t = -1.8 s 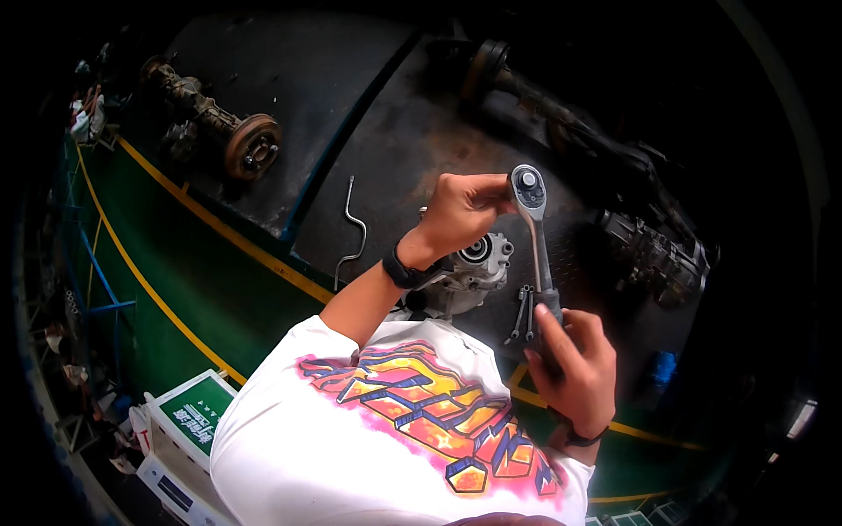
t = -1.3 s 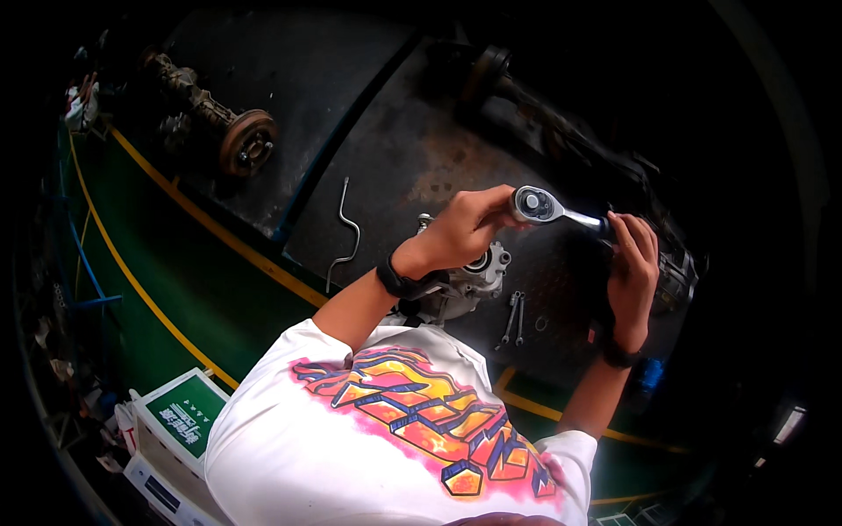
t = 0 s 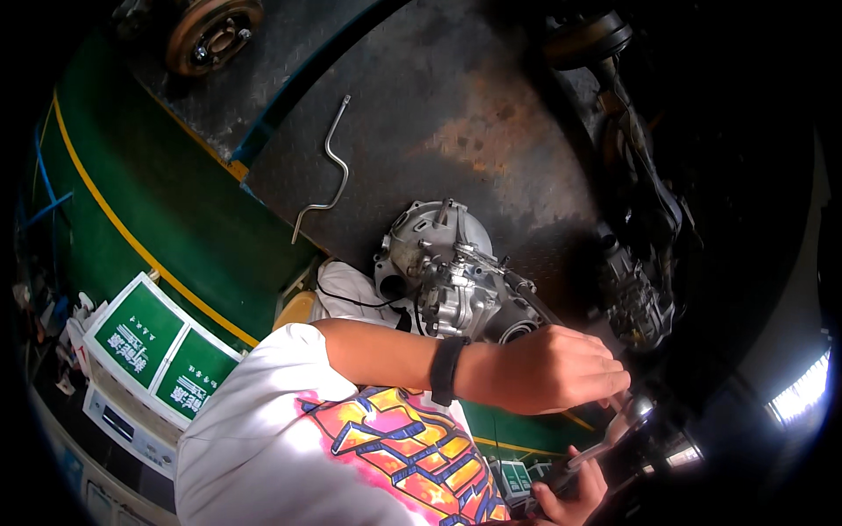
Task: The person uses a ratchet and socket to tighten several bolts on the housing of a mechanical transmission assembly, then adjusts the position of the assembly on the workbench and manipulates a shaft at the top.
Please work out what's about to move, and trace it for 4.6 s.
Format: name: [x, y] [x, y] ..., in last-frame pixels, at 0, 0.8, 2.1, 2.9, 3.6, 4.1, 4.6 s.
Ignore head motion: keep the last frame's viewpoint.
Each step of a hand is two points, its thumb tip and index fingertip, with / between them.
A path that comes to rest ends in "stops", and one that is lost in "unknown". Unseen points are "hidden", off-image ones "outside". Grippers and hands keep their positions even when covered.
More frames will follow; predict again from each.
ratchet wrench with extension bar and socket: [621, 426] [628, 424] [627, 431] [632, 432] [653, 401] [653, 408] [650, 412]
left hand: [599, 403]/[625, 380] [595, 397]/[623, 386] [607, 399]/[615, 392] [607, 401]/[620, 391] [621, 376]/[635, 369] [608, 381]/[626, 373] [617, 386]/[631, 378]
right hand: [550, 478]/[575, 456] [574, 453]/[604, 436] [562, 469]/[591, 457] [565, 468]/[593, 453] [590, 458]/[619, 444] [625, 439]/[650, 423] [582, 467]/[610, 449]

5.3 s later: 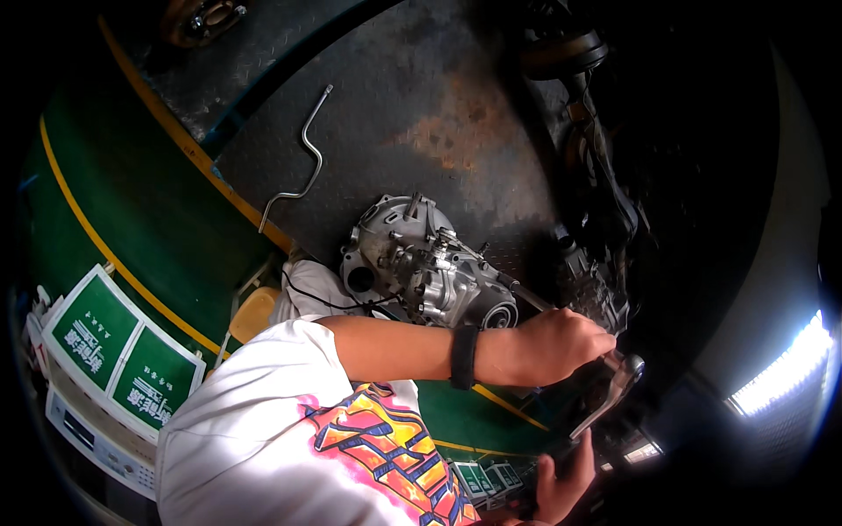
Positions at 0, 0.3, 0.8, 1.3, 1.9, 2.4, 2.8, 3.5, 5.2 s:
ratchet wrench with extension bar and socket: [621, 380] [623, 374] [618, 380] [614, 388] [594, 420] [534, 459] [523, 414] [457, 355] [438, 374]
left hand: [586, 354]/[601, 345] [583, 349]/[605, 337] [577, 352]/[600, 347] [578, 350]/[603, 348] [572, 355]/[591, 360] [458, 402]/[481, 396] [404, 374]/[413, 340] [365, 307]/[364, 295] [386, 315]/[404, 299]
right hand: [546, 454]/[581, 427] [554, 445]/[584, 423] [547, 447]/[572, 431] [542, 440]/[569, 421] [522, 426]/[557, 410] [471, 440]/[494, 417] [479, 432]/[485, 404] [422, 381]/[426, 372] [403, 386]/[405, 381]

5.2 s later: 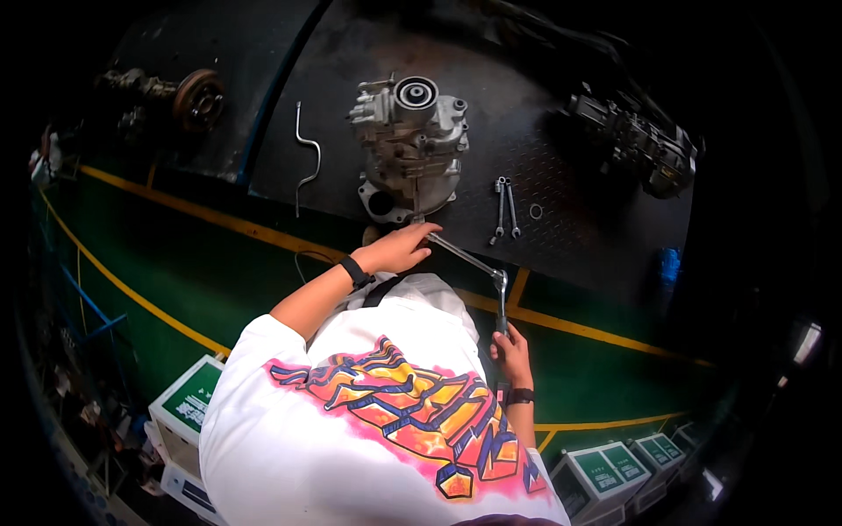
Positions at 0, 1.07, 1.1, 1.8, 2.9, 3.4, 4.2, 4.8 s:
ratchet wrench with extension bar and socket: [500, 283] [580, 242] [579, 240] [571, 274] stops
left hand: [429, 253]/[440, 229] [310, 193]/[314, 181] [309, 194]/[313, 182] [322, 183]/[323, 177] [331, 179]/[330, 175] [339, 182]/[337, 178] [319, 164]/[315, 156] [459, 144]/[480, 141]
right hand: [495, 334]/[496, 329] [553, 275]/[564, 273] [553, 273]/[566, 272] [522, 273]/[526, 268] [532, 118]/[532, 113] [541, 114]/[543, 111] [516, 106]/[539, 96] [508, 122]/[520, 113]

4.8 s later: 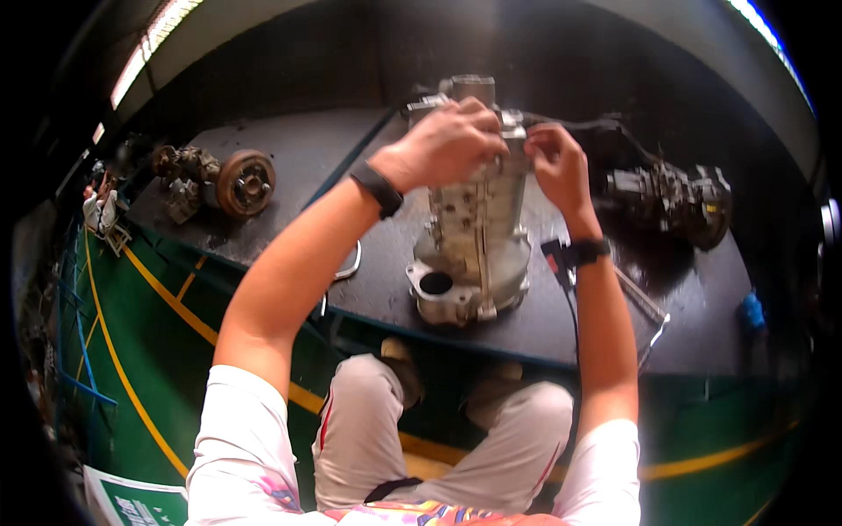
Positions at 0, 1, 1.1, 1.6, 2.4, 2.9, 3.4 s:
ratchet wrench with extension bar and socket: [660, 320] [660, 320] [660, 320] [660, 320] [701, 274] outside outside
left hand: [487, 153]/[503, 149] [490, 153]/[502, 153] [498, 155]/[509, 155] [498, 148]/[500, 147] [505, 143]/[518, 106] [531, 84]/[541, 99] [520, 77]/[533, 85]
right hand: [525, 145]/[531, 135] [528, 151]/[539, 136] [534, 153]/[543, 140] [625, 281]/[647, 268] [666, 318]/[668, 314] [688, 106]/[675, 57] [657, 39]/[636, 4]

